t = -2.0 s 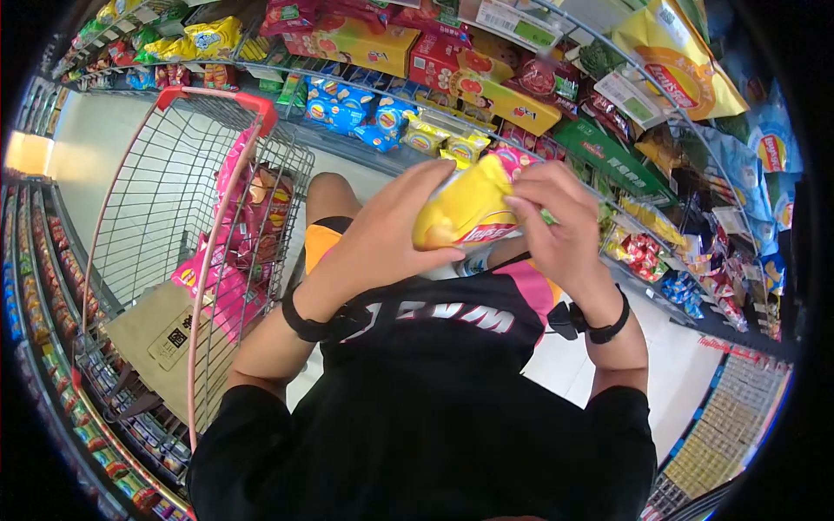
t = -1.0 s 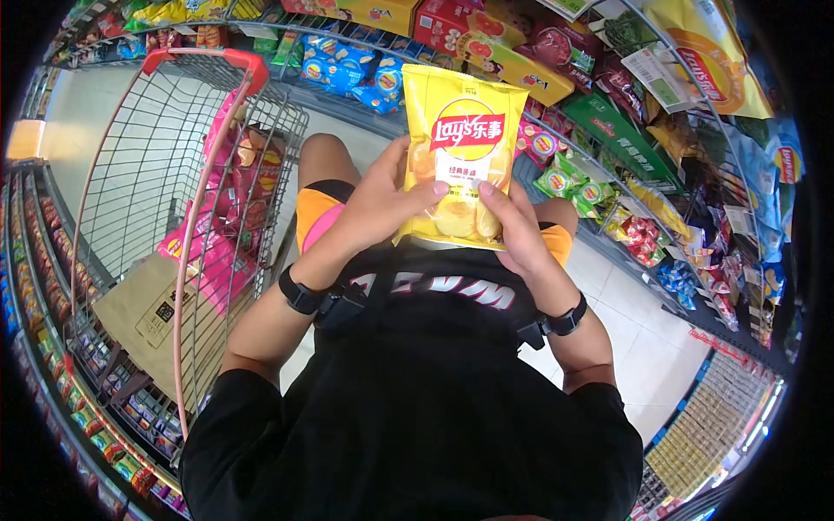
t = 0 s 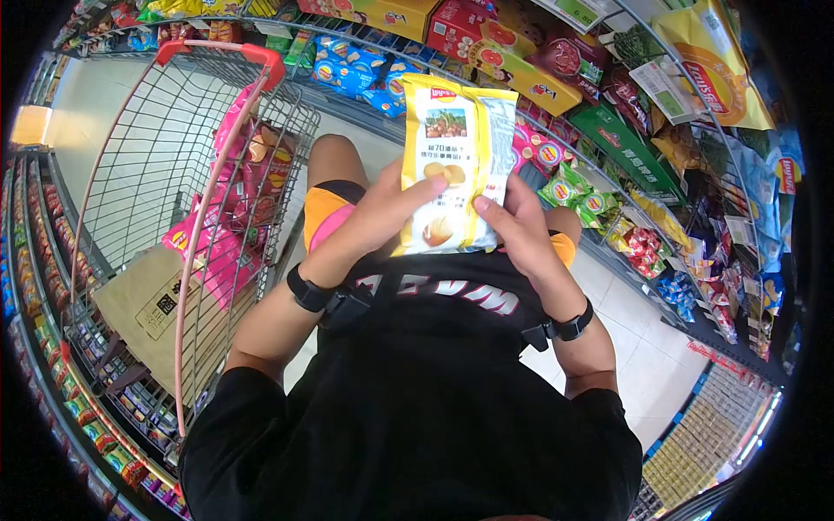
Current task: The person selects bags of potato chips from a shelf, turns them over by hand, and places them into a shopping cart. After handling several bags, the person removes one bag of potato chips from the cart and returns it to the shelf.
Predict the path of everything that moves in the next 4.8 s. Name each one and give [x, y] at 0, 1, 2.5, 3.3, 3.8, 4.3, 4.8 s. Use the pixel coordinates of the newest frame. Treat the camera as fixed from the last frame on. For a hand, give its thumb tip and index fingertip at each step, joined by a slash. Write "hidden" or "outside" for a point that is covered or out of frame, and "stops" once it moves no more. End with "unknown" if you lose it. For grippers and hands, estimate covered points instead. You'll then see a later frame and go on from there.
yellow Lay's chip bag: [455, 165] [431, 124] [192, 174] stops
yellow Lay's chip bag: [661, 218] [661, 218] [627, 171] [454, 184] [484, 147] [447, 178] [440, 180]
left hand: [444, 184]/[449, 158] [407, 155]/[413, 130] [427, 172]/[434, 149] [437, 187]/[439, 152] [443, 215]/[439, 160] [436, 180]/[447, 166] [418, 158]/[441, 168]
right hand: [475, 203]/[474, 171] [515, 165]/[491, 153] [666, 203]/[664, 192] [481, 222]/[463, 188] [477, 198]/[490, 164] [478, 202]/[464, 177] [472, 187]/[453, 178]

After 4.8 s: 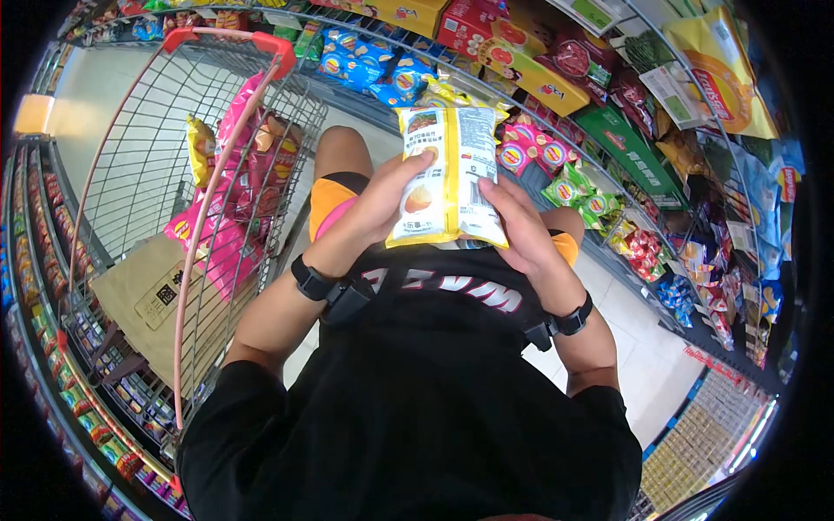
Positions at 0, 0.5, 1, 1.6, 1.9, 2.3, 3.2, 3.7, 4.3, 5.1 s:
yellow Lay's chip bag: [447, 176] [314, 134] [195, 125] stops
pink Lay's chip bag: [216, 245] [216, 245] [216, 245] [204, 241] [119, 214] [231, 236] [483, 189] [458, 178] [496, 135] outside
left hand: [430, 151]/[452, 163] [257, 172]/[245, 130] [105, 147]/[106, 143] [172, 239]/[173, 237] [94, 210]/[96, 215] [72, 173]/[66, 165] [450, 156]/[436, 104] [439, 158]/[443, 149] [432, 151]/[420, 103] [367, 8]/outside
right hand: [483, 182]/[463, 173] [503, 175]/[477, 166] [505, 171]/[485, 166] [507, 174]/[489, 167] [497, 176]/[482, 171] [518, 257]/[490, 171] [504, 208]/[502, 174] [489, 170]/[472, 164] [509, 147]/[510, 130] [413, 16]/outside

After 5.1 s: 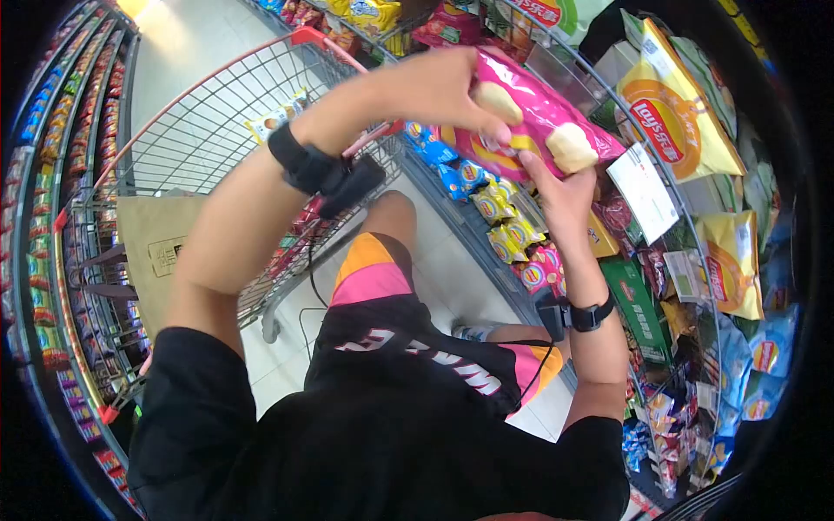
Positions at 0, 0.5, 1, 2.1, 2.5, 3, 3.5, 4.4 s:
pink Lay's chip bag: [528, 117] [459, 51] [428, 56] stops
pink Lay's chip bag: [323, 150] [323, 150] [323, 150] [323, 43] [558, 351] [526, 321] [504, 287] [496, 281]
left hand: [497, 138]/[508, 90] [421, 22]/[424, 11] [339, 58]/[337, 66] [251, 35]/[269, 11] [604, 354]/[616, 334] [519, 325]/[531, 272] [483, 271]/[481, 229] [483, 277]/[492, 254]
right hand: [522, 156]/[538, 128] [456, 62]/[465, 54] [406, 85]/[401, 75] [559, 379]/[570, 359] [592, 384]/[588, 304] [542, 335]/[560, 305] [519, 298]/[528, 276] [527, 293]/[521, 278]

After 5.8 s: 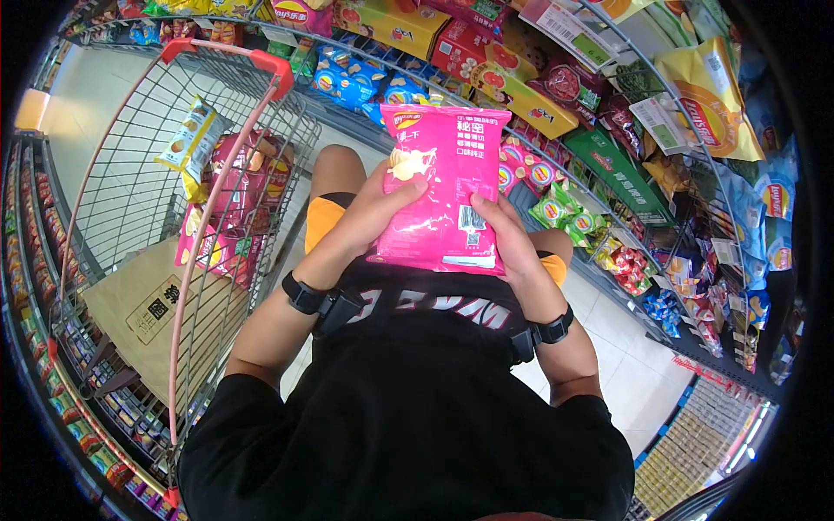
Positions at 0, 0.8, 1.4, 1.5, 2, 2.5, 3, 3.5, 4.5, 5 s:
pink Lay's chip bag: [440, 189] [473, 98] [366, 18] stops
maroon Lay's chip bag: [245, 171] [245, 171] [245, 171] [245, 171] [239, 171] [228, 158] [281, 77] [502, 200] [457, 209] [471, 197]
long yellow carton with fruit print: [395, 22] [395, 22] [424, 32] stops
left hand: [424, 179]/[423, 163] [438, 123]/[440, 72] outside [254, 2]/[255, 3] [253, 136]/[253, 136] [205, 122]/[206, 119] unknown
right hand: [476, 195]/[463, 183] [508, 122]/[502, 101] [405, 49]/[435, 25] [409, 58]/[437, 31] [363, 112]/[357, 102] [399, 116]/[391, 104] [435, 194]/[450, 64] [559, 230]/[549, 170] [488, 222]/[489, 184] [495, 210]/[497, 187]

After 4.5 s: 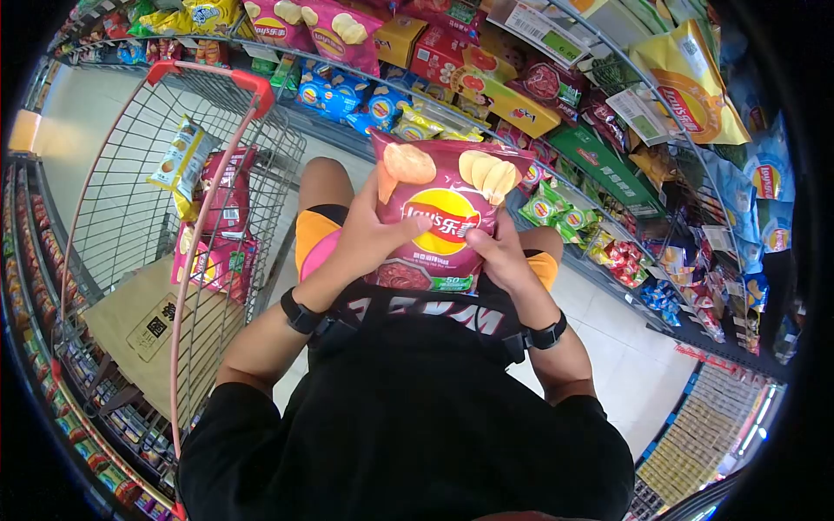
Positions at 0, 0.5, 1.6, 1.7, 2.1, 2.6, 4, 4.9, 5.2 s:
maroon Lay's chip bag: [440, 215] [454, 202] [456, 215] [458, 213] [450, 205] [433, 202] [460, 178] [540, 129] [547, 130]
left hand: [430, 221]/[413, 167] [434, 216]/[419, 172] [428, 245]/[428, 188] [430, 247]/[426, 182] [429, 224]/[422, 178] [418, 196]/[416, 175] [430, 214]/[418, 148] [486, 151]/[489, 101] [338, 60]/[342, 49]
right hand: [468, 227]/[469, 188] [476, 214]/[478, 190] [483, 216]/[483, 185] [482, 211]/[482, 183] [479, 213]/[480, 178] [463, 203]/[453, 191] [497, 201]/[508, 158] [590, 177]/[613, 158] [517, 158]/[526, 130]

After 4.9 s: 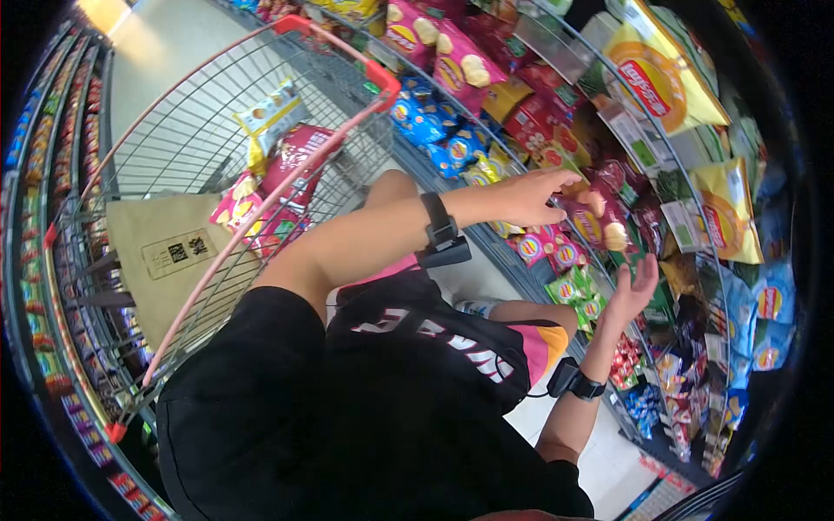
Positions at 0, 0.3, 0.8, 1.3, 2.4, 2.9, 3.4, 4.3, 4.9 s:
yellow Lay's chip bag: [271, 116] [271, 116] [276, 116] [280, 94] [567, 259] [530, 264] [533, 265] [512, 244] [529, 228]
left hand: [561, 217]/[574, 178] [477, 97]/[481, 89] [255, 114]/[253, 114] [263, 68]/[264, 65] [557, 285]/[562, 237] [522, 284]/[525, 244] [523, 291]/[528, 242] [520, 241]/[514, 221] [521, 251]/[517, 200]
right hand: [627, 266]/[650, 256] [583, 231]/[596, 210] [522, 248]/[523, 233] [513, 245]/[513, 230] [578, 269]/[583, 243] [568, 257]/[567, 245] [569, 252]/[565, 243] [537, 252]/[535, 232] [535, 263]/[559, 229]

